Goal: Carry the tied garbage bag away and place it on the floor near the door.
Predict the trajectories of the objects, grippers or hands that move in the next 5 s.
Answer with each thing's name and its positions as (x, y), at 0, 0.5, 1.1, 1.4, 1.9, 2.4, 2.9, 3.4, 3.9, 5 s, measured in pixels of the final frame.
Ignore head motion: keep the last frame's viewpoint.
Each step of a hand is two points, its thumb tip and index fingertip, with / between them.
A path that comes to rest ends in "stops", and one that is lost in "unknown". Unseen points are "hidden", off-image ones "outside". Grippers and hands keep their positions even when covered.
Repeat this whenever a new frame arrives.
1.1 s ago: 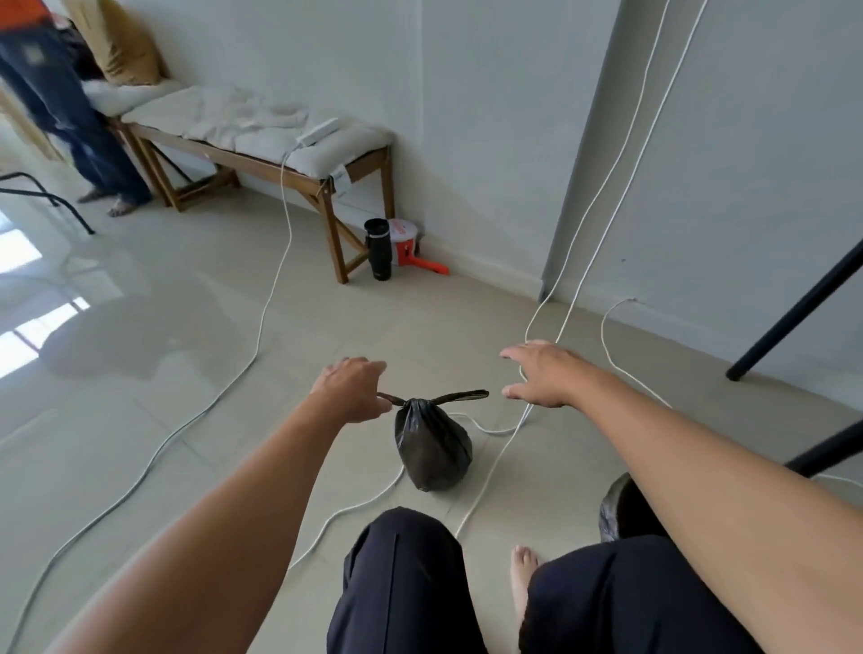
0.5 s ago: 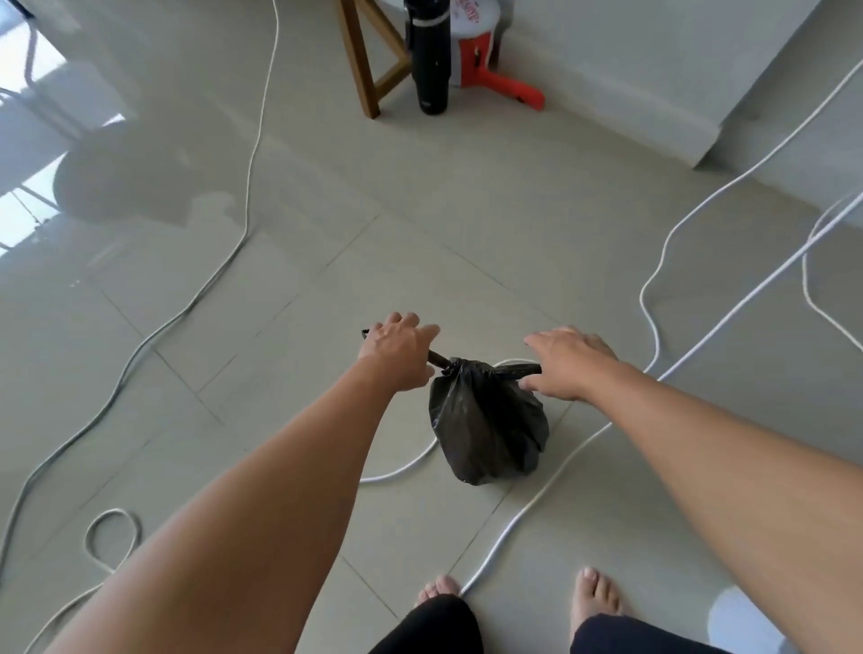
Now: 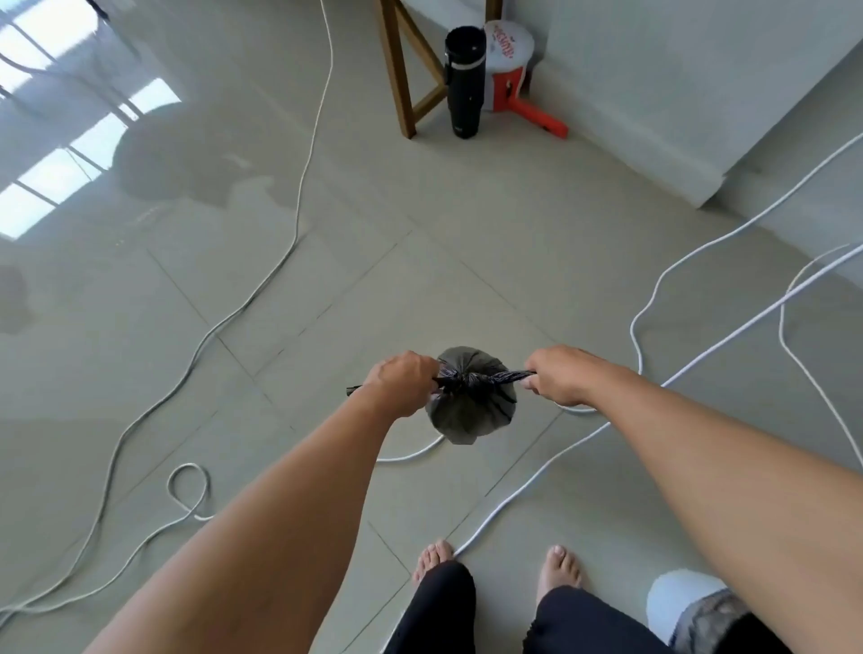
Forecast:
tied black garbage bag: (471, 396) (202, 24) hidden hidden hidden hidden hidden hidden hidden hidden
left hand: (424, 376)/(426, 381) outside unknown

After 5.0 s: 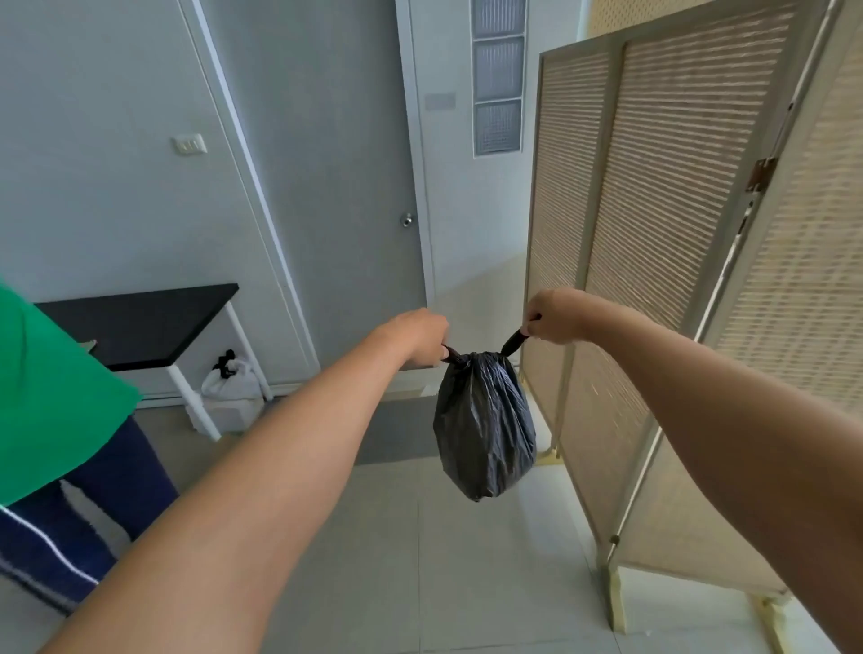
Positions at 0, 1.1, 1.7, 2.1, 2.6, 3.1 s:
tied black garbage bag: (484, 426) (498, 329) (486, 318) (493, 314) (495, 344) (494, 354)
left hand: (442, 347)/(424, 355) (478, 303)/(465, 307) (475, 299)/(468, 301) (478, 307)/(476, 312) (478, 344)/(481, 347) (482, 353)/(483, 357)
right hand: (526, 329)/(539, 338) (518, 292)/(521, 298) (514, 294)/(511, 302) (513, 304)/(509, 307) (516, 342)/(511, 345) (513, 352)/(510, 351)

